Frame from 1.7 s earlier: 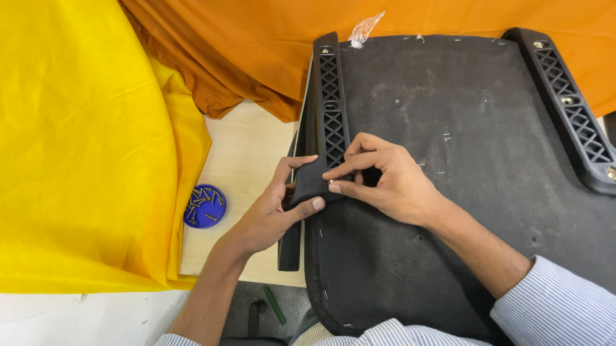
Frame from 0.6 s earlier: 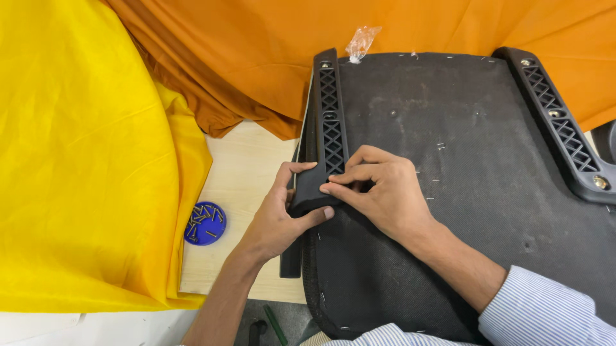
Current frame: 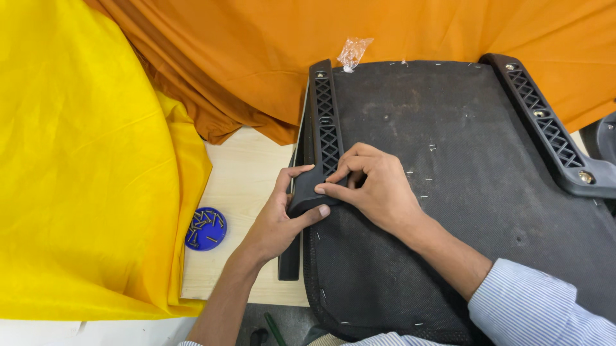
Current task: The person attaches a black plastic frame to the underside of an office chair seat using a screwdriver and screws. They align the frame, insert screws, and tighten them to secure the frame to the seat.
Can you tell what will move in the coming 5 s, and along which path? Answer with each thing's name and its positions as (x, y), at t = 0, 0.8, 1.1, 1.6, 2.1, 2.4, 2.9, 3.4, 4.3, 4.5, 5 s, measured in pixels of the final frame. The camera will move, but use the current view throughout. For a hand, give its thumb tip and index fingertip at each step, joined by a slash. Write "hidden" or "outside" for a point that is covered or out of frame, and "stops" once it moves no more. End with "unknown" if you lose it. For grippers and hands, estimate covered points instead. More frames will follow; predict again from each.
left hand: (329, 212)/(312, 171) (331, 212)/(311, 171) (330, 213)/(311, 170) (333, 210)/(312, 167) (321, 196)/(306, 172) (316, 189)/(297, 177) (315, 190)/(325, 200) (310, 181)/(316, 189) (313, 183)/(318, 190) (314, 186)/(318, 189) (316, 188)/(321, 190)
right hand: (323, 191)/(329, 180) (332, 191)/(328, 182) (330, 194)/(327, 181) (321, 191)/(330, 177) (331, 190)/(321, 181) (328, 191)/(325, 184) (329, 192)/(326, 183) (328, 191)/(324, 183) (332, 193)/(334, 186) (341, 195)/(330, 183) (340, 198)/(326, 189)

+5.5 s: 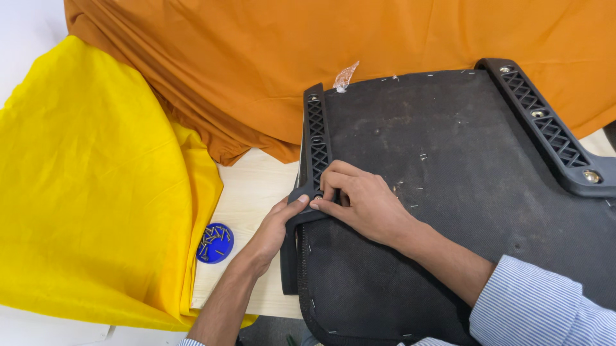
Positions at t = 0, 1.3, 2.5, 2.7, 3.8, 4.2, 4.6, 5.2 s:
right hand: (316, 206)/(333, 204) (317, 205)/(315, 196) (313, 204)/(325, 197) (317, 206)/(319, 192) (316, 203)/(317, 196) (317, 203)/(319, 198) (316, 204)/(317, 197) (317, 205)/(322, 200)

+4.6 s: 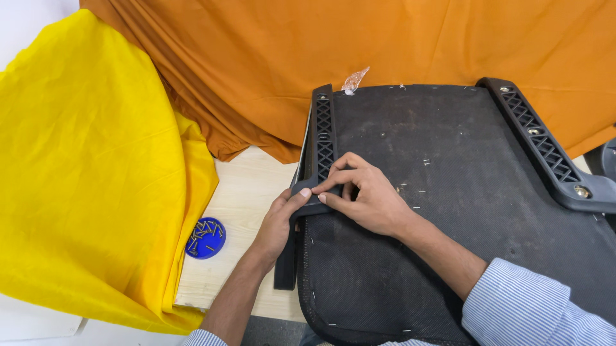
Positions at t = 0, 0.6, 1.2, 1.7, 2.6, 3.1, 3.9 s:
black plastic armrest frame: (321, 172) (320, 173) (316, 175) (316, 172) (321, 155) stops
metal screw: (320, 194) (322, 196) hidden hidden hidden (346, 170) (346, 170)
black-handled screwdriver: hidden hidden hidden hidden hidden (567, 201) (589, 129)
left hand: (305, 189)/(315, 191) (304, 190)/(313, 194) (302, 191)/(309, 196) (302, 190)/(308, 194) (375, 181)/(377, 172) (506, 179)/(501, 149) (485, 165)/(487, 152)
right hand: (320, 198)/(319, 192) (320, 199)/(324, 195) (313, 200)/(325, 197) (315, 196)/(322, 193) (488, 145)/(493, 146) (564, 222)/(571, 217) (597, 140)/(584, 151)

